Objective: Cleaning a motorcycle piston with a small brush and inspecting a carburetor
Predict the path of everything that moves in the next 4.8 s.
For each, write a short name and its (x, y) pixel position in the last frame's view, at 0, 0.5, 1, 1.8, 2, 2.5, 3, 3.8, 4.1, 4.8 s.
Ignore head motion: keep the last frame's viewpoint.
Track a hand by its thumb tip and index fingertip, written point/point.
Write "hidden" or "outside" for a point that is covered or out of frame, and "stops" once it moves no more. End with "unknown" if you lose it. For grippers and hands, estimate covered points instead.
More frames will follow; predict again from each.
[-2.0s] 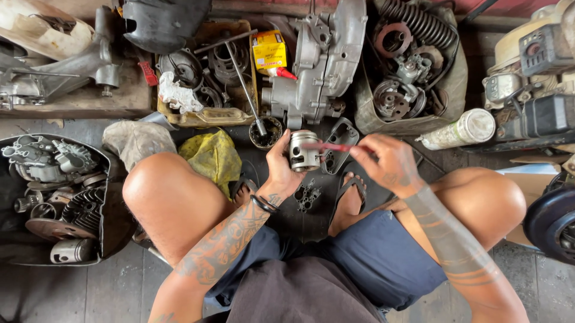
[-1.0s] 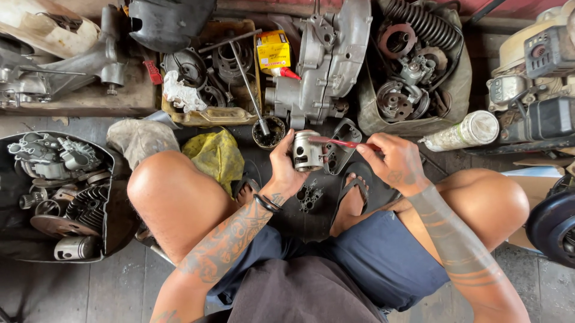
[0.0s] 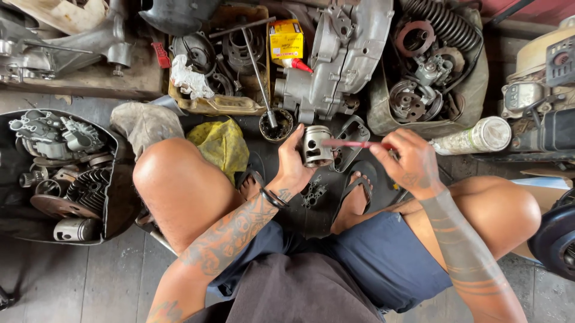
silver piston: (317, 146) (317, 143) (318, 142) (322, 148) (321, 147) (319, 150) (321, 149) (322, 148) (322, 146) (329, 143)
red toothbrush: (359, 144) (356, 150) (351, 151) (349, 157) (358, 143) (349, 159) (357, 151) (357, 150) (356, 147) (361, 146)
left hand: (301, 125)/(322, 130) (304, 131)/(311, 129) (308, 130)/(318, 133) (309, 136)/(324, 125) (308, 133)/(323, 126) (304, 130)/(321, 134) (308, 131)/(325, 127) (309, 130)/(324, 129) (308, 128)/(325, 133) (317, 134)/(326, 126)
right hand: (370, 146)/(385, 151) (368, 149)/(383, 154) (362, 154)/(374, 156) (362, 156)/(376, 159) (369, 149)/(383, 153) (361, 161)/(373, 164) (367, 154)/(382, 158) (369, 153)/(383, 160) (369, 152)/(383, 157) (375, 150)/(389, 151)

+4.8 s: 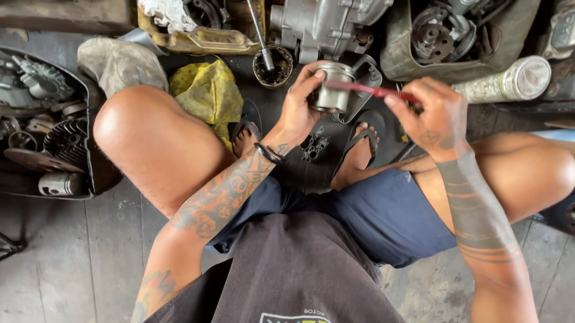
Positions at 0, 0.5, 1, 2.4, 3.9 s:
silver piston: (333, 87) (318, 81) (236, 64) (163, 73) (167, 77)
red toothbrush: (371, 91) (372, 57) (238, 46) (175, 52) (182, 59)
left hand: (319, 76)/(330, 65) (315, 68)/(325, 59) (233, 62)/(237, 36) (142, 70)/(165, 49) (148, 75)/(172, 60)
right hand: (388, 96)/(404, 98) (388, 88)/(378, 87) (281, 53)/(273, 52) outside (187, 24)/(182, 7)

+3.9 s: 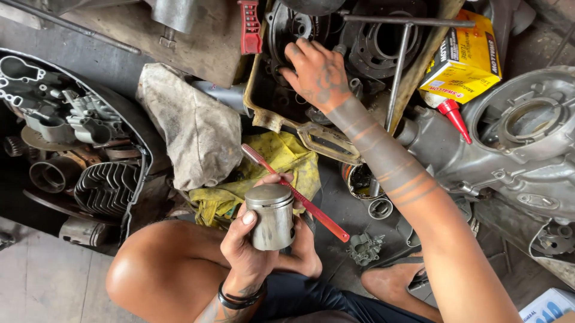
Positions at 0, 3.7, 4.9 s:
red toothbrush: (296, 194) (307, 198) (312, 198)
round metal cover with spout: (295, 31) (299, 84) (299, 84)
left hand: (249, 217)/(276, 175) (253, 214)/(290, 177) (258, 212)/(293, 175)
right hand: (286, 71)/(292, 52) (391, 56)/(396, 52) (347, 123)/(351, 127)

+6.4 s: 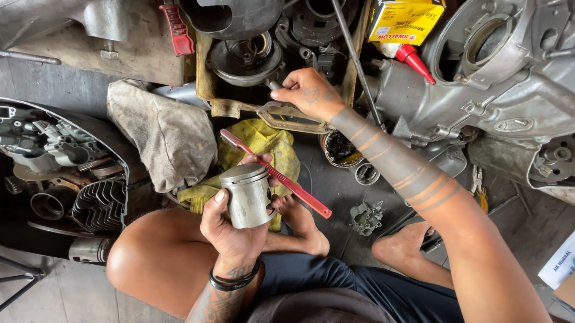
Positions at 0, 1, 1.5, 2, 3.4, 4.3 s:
silver piston: (247, 196) (367, 214) (389, 210) (427, 213) (408, 202) (397, 184)
red toothbrush: (276, 174) (366, 175) (434, 243) (501, 245) (484, 236) (471, 254)
left hand: (221, 194)/(254, 153) (372, 209)/(379, 183) (392, 197)/(399, 187) (418, 201)/(433, 188) (417, 185)/(420, 175) (391, 170)/(403, 158)
right hand: (276, 95)/(284, 95) (379, 213)/(372, 205) (457, 263)/(448, 257) (528, 260)/(521, 251) (511, 246)/(506, 241) (486, 263)/(494, 256)

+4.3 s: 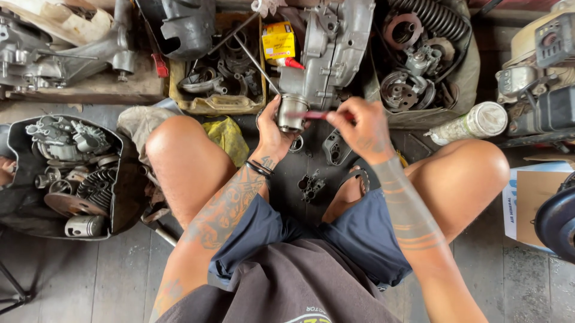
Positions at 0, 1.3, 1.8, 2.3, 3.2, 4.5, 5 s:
silver piston: (292, 113) (294, 113) (300, 111) (303, 115) (297, 137) (292, 130) (292, 133)
red toothbrush: (322, 115) (335, 112) (340, 103) (319, 125) (325, 132) (323, 136) (333, 123)
left hand: (276, 95)/(291, 99) (275, 95)/(302, 99) (282, 92)/(304, 94) (285, 96)/(302, 94) (283, 122)/(305, 117) (274, 116)/(295, 110) (274, 117)/(296, 112)
right hand: (328, 114)/(338, 116) (338, 110)/(351, 113) (345, 103)/(359, 102) (328, 122)/(341, 119) (329, 129)/(343, 125) (326, 132)/(342, 131) (337, 120)/(354, 122)

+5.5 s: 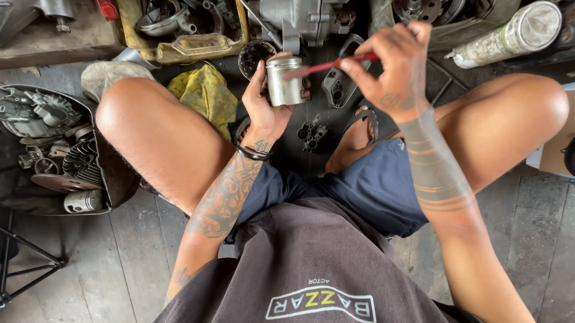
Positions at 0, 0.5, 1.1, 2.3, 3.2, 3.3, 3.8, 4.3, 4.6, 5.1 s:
red toothbrush: (332, 65) (319, 84) (317, 87) (334, 62) (333, 58) (321, 76) (330, 63) (316, 75) (322, 70) (311, 86)
right hand: (340, 60)/(360, 60) (327, 79)/(345, 76) (321, 84)/(341, 77) (337, 61)/(360, 57) (343, 54)/(362, 53) (331, 71)/(349, 68) (340, 60)/(359, 58) (323, 70)/(345, 68) (328, 65)/(349, 64) (319, 81)/(337, 73)

